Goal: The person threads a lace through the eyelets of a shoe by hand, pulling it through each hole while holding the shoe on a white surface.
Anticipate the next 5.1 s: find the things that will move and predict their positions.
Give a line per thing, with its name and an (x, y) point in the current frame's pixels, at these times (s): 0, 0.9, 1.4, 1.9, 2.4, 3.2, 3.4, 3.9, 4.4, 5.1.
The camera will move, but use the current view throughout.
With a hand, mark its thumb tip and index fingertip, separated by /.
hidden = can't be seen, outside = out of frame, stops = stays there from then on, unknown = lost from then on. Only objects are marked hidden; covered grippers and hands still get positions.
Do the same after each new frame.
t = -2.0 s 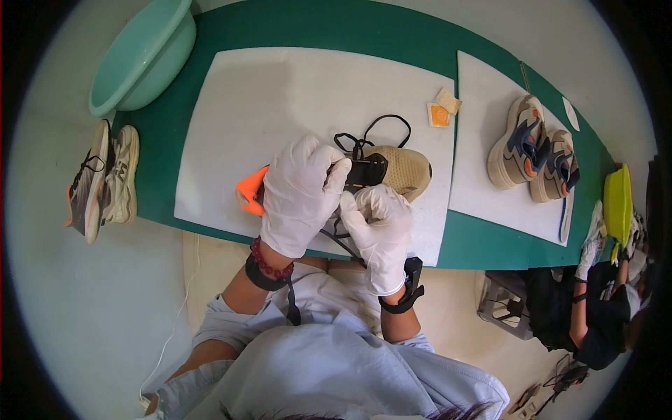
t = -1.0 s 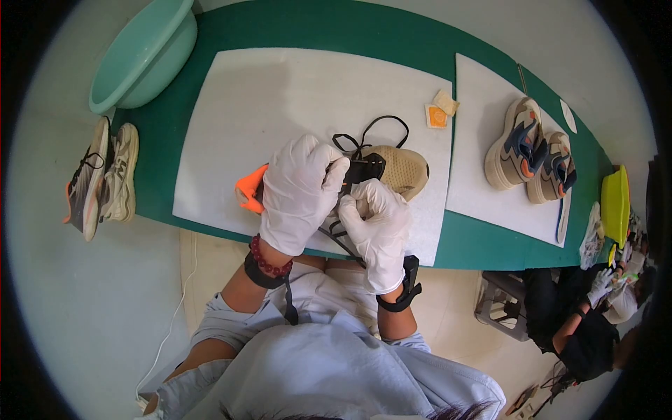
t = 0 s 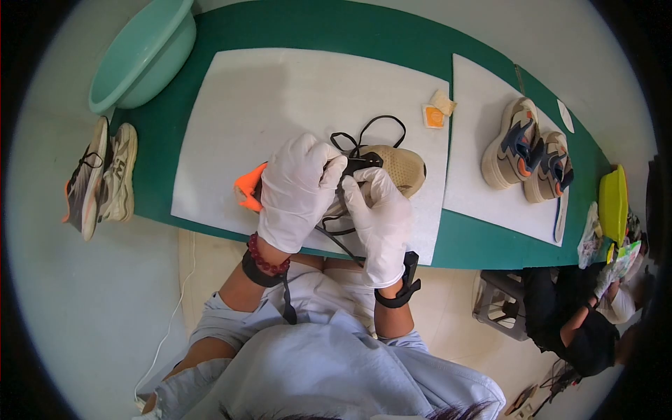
right hand: (344, 182)/(355, 186) (345, 182)/(354, 183) (343, 195)/(355, 204) (343, 186)/(353, 197) (343, 185)/(351, 193) (341, 192)/(356, 204) (341, 182)/(355, 187) (342, 183)/(352, 188) (343, 183)/(353, 189) (343, 185)/(353, 194)

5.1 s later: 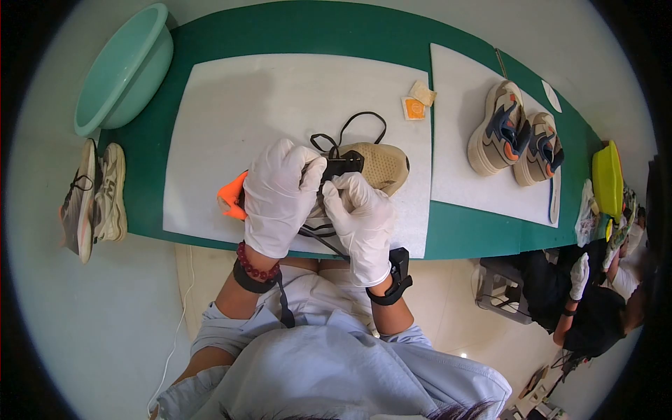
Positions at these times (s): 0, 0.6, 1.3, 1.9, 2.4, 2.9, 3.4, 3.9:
beige sneaker with orange heel: (333, 170) (332, 171) (331, 173) (331, 174) (329, 177) (327, 180) stops
black shoelace: (336, 150) (335, 150) (334, 150) (334, 151) (333, 151) (343, 203) (352, 200) (345, 195)
right hand: (325, 186)/(337, 194) (326, 188)/(339, 200) (330, 196)/(345, 205) (331, 201)/(341, 209) (328, 211)/(340, 218) (425, 211)/(427, 219) (424, 191)/(427, 176) (344, 213)/(356, 196)

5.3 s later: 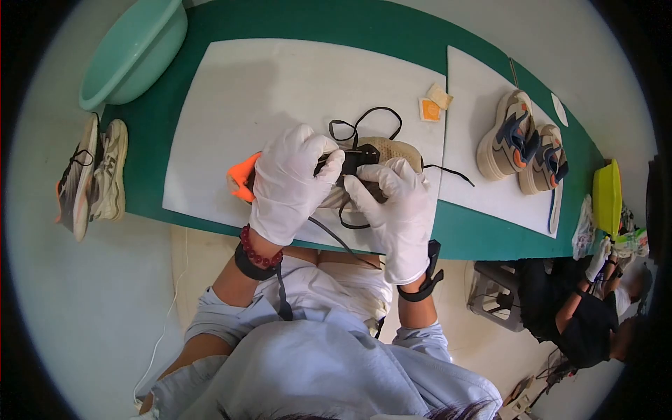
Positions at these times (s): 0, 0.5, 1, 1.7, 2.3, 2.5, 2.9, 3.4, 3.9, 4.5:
black shoelace: (355, 150) (355, 150) (353, 172) (353, 153) (357, 144) stops
left hand: (333, 155)/(329, 152) (336, 155)/(327, 151) (336, 155)/(326, 152) (334, 152)/(328, 148) (336, 199)/(336, 167) (333, 195)/(335, 165) (333, 194)/(334, 186) (331, 191)/(335, 184) (332, 187)/(331, 182) (330, 186)/(330, 181)
right hand: (348, 183)/(364, 180) (353, 174)/(365, 171) (393, 173)/(394, 155) (369, 180)/(365, 165) (368, 174)/(363, 160) (368, 179)/(357, 165) (360, 172)/(357, 160) (356, 161)/(356, 156) (370, 155)/(367, 152) (381, 156)/(374, 145)

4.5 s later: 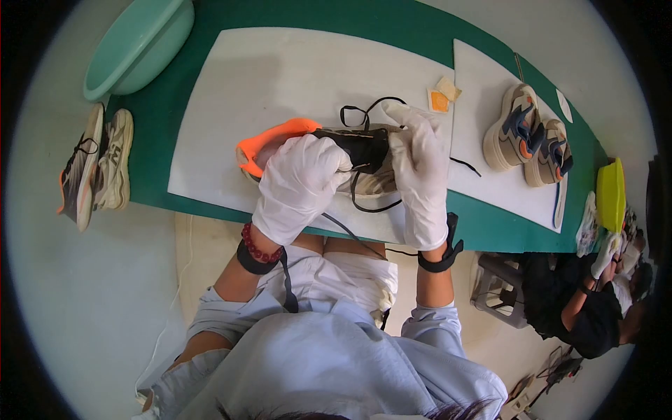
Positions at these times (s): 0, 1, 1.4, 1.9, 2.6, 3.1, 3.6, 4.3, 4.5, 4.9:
right hand: (391, 142)/(385, 130) (366, 156)/(368, 151) (367, 151)/(374, 147) (373, 141)/(377, 136) (372, 161)/(364, 153) (376, 161)/(374, 153) (372, 157)/(372, 149) (381, 158)/(382, 154) (370, 168)/(377, 167) (358, 163)/(359, 166)

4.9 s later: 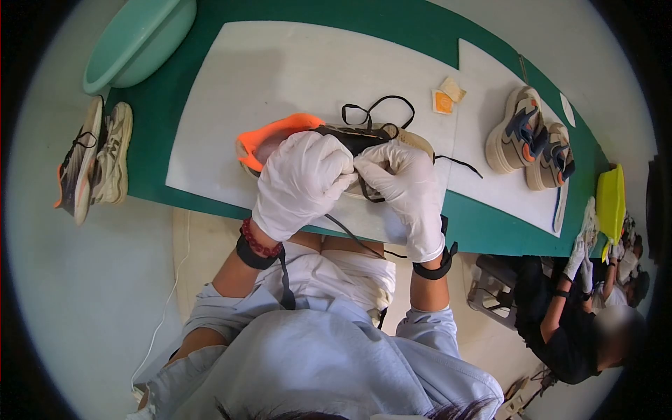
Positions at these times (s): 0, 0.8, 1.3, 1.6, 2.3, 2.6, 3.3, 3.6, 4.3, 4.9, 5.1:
black shoelace: (370, 127) (370, 127) (370, 127) (369, 126) (369, 134) (369, 134) (367, 179) (364, 176) (363, 166) (362, 163) (358, 169)
left hand: (346, 175)/(344, 170) (344, 174)/(341, 169) (344, 173)/(341, 168) (344, 175)/(340, 168) (346, 171)/(339, 166) (346, 171)/(339, 165) (347, 169)/(340, 162) (345, 161)/(340, 155) (349, 160)/(341, 155) (347, 166)/(343, 160) (344, 166)/(343, 159)
right hand: (358, 161)/(360, 165) (367, 147)/(373, 154) (370, 143)/(376, 148) (375, 140)/(380, 144) (414, 201)/(444, 158) (406, 186)/(421, 161) (398, 212)/(401, 189) (374, 244)/(382, 223) (359, 256)/(371, 209) (367, 153)/(380, 155) (355, 147)/(371, 151)

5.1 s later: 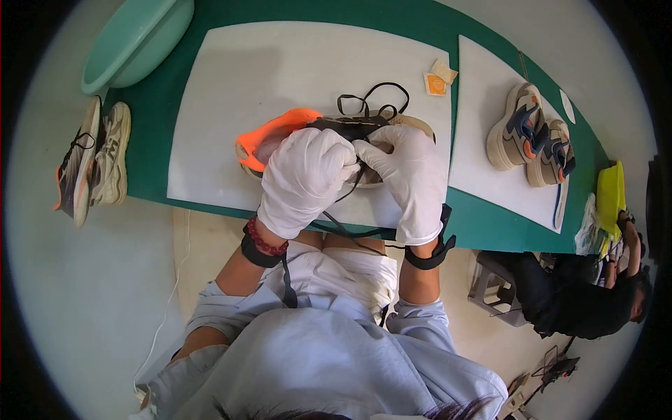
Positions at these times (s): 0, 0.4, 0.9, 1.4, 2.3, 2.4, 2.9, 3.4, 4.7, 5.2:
right hand: (358, 144)/(373, 148) (360, 136)/(371, 146) (366, 129)/(377, 141) (371, 124)/(380, 134) (403, 142)/(414, 144) (414, 167)/(417, 171) (352, 173)/(365, 173) (385, 143)/(392, 148) (368, 130)/(372, 143) (372, 126)/(375, 142)

